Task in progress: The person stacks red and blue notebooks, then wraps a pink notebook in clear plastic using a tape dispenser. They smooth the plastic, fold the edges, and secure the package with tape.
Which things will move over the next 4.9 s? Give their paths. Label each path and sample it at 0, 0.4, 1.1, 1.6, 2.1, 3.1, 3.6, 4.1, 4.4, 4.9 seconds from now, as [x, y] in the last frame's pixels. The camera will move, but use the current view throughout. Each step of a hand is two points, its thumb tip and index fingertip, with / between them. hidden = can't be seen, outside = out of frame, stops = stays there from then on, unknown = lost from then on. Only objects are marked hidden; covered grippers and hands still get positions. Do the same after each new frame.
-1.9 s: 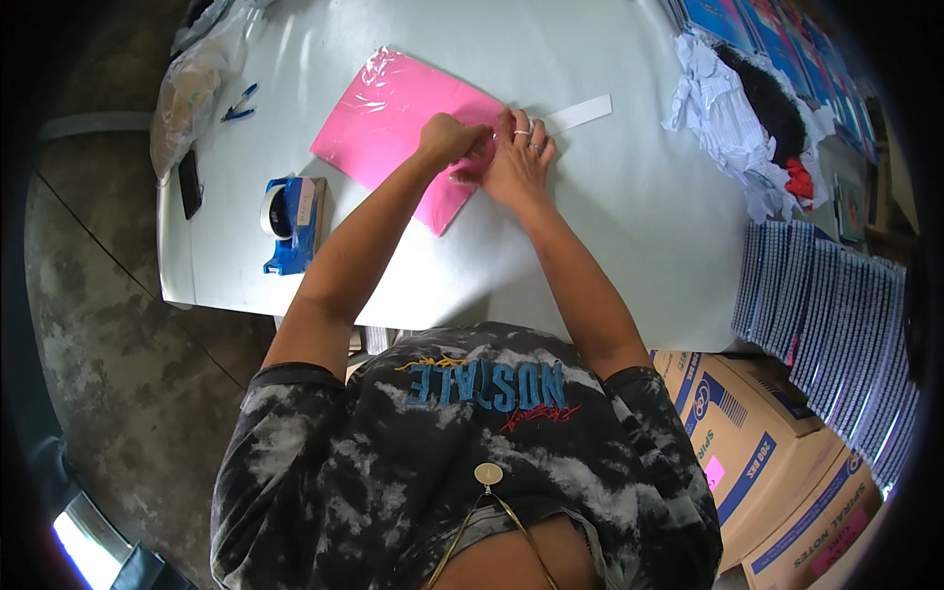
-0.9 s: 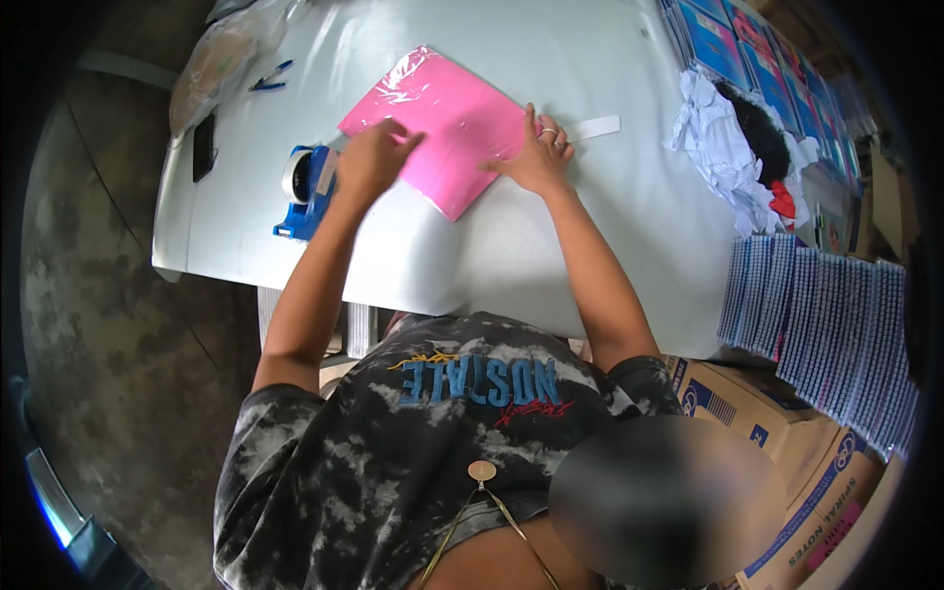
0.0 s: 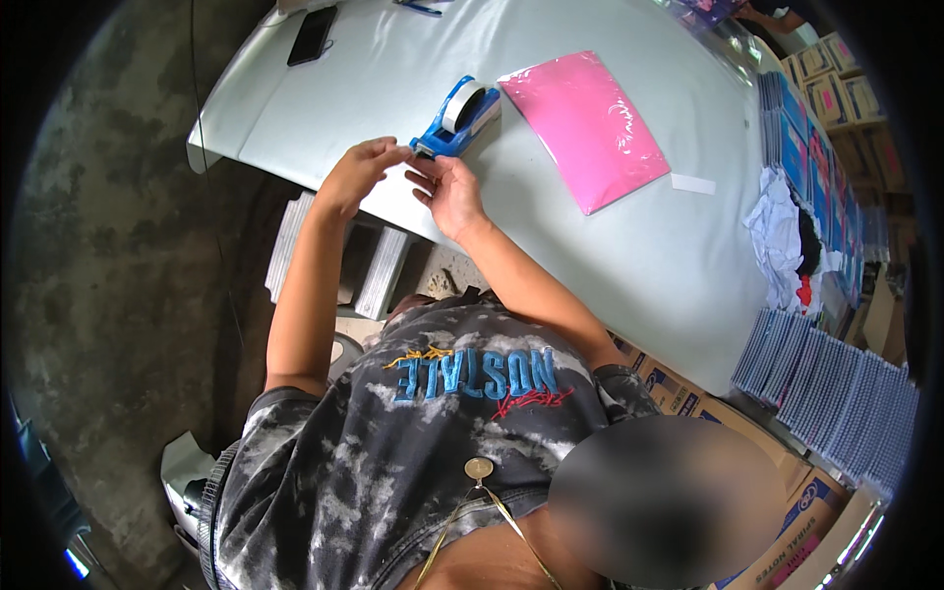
blue tape dispenser: [459, 119] [475, 109] [466, 111] [451, 111] stops
flat white strip: [693, 184] [693, 184] [693, 184] [693, 184] [693, 184] [693, 184] [693, 184] [693, 184] [689, 182] [655, 185]
left hand: [404, 149]/[405, 150] [338, 270]/[334, 282] [338, 292]/[333, 301] [562, 224]/[547, 236] [557, 201]/[545, 215] stops
right hand: [442, 154]/[415, 156] [464, 130]/[433, 141] [455, 154]/[457, 155] [676, 172]/[690, 165] [648, 149]/[663, 141] [655, 158]/[686, 159] [628, 160]/[650, 149] [631, 158]/[654, 144] [636, 159]/[644, 153] [639, 156]/[641, 153]

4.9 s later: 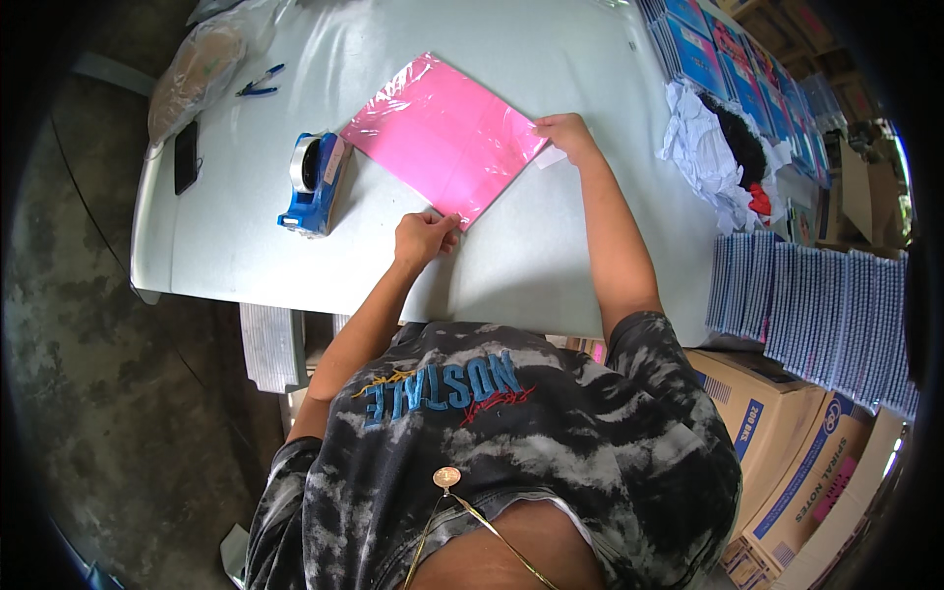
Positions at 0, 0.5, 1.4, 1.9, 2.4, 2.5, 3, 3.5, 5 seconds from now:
plastic-wrapped pink and red notebook pack: [444, 137] [443, 136] [447, 139] [440, 145] [444, 161] [441, 171] [437, 199] stops
blue tape dispenser: [313, 183] [313, 183] [313, 183] [313, 183] [313, 183] [313, 183] [313, 183] [322, 173] [325, 157]
left hand: [457, 218]/[449, 235] [455, 219]/[449, 235] [447, 218]/[447, 231] [452, 212]/[455, 207] [401, 209]/[442, 218] [404, 221]/[435, 225] [382, 272]/[364, 291] [315, 186]/[318, 195] [419, 262]/[404, 277]
right hand: [529, 130]/[532, 125] [527, 132]/[516, 129] [484, 167]/[481, 163] [485, 172]/[481, 174] [463, 207]/[460, 203] [452, 224]/[449, 219] [563, 217]/[581, 203] [327, 198]/[304, 224] [525, 216]/[551, 204]

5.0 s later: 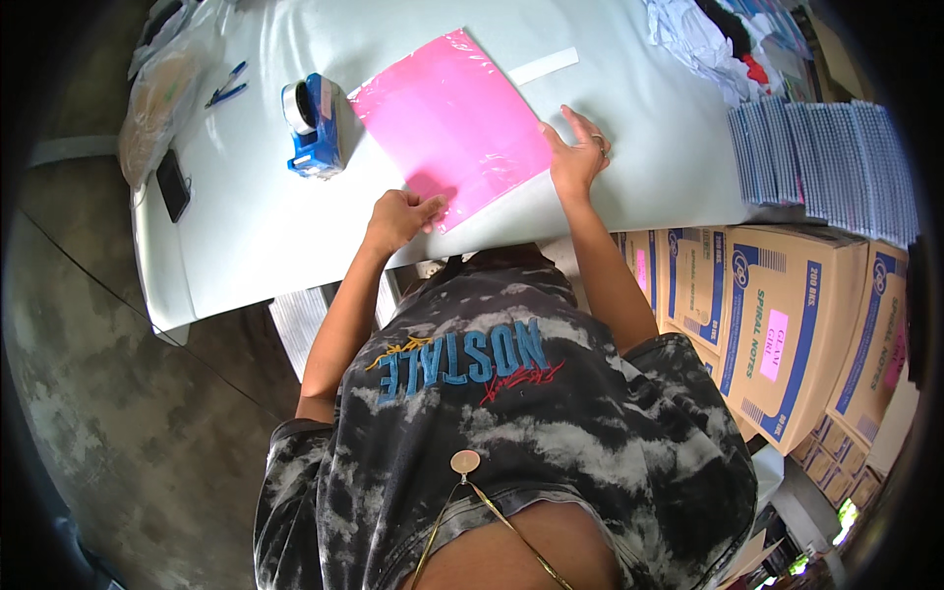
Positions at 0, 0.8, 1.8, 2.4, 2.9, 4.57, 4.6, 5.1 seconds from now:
plastic-wrapped pink and red notebook pack: [450, 127] [451, 127] [456, 126] [460, 124] [465, 122] [408, 55] [407, 52] [405, 63]
left hand: [443, 200]/[431, 222] [447, 202]/[425, 223] [450, 200]/[429, 222] [448, 199]/[427, 222] [438, 198]/[419, 230] [293, 61]/[312, 48] [280, 57]/[304, 41] [376, 108]/[375, 101]
right hand: [538, 128]/[560, 112] [545, 138]/[593, 119] [538, 144]/[553, 129] [501, 171]/[490, 167] [511, 152]/[506, 145] outside outside [469, 87]/[466, 82]

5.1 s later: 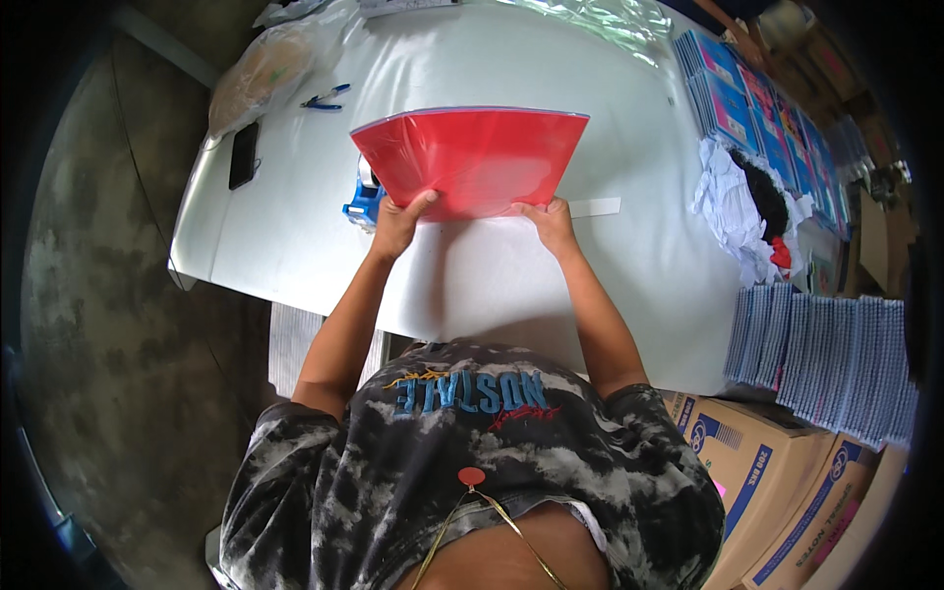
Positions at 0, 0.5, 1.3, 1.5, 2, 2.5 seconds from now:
plastic-wrapped pink and red notebook pack: [470, 161] [486, 185] [425, 226] [397, 273] [311, 380] [330, 396]
left hand: [432, 192]/[434, 185] [445, 228]/[447, 224] [415, 320]/[418, 316] [407, 368]/[413, 364] [339, 427]/[342, 416] [346, 421]/[356, 414]
right hand: [515, 202]/[515, 196] [527, 229]/[527, 226] [485, 270]/[487, 263] [444, 286]/[442, 271] [357, 367]/[351, 356] [350, 401]/[353, 396]

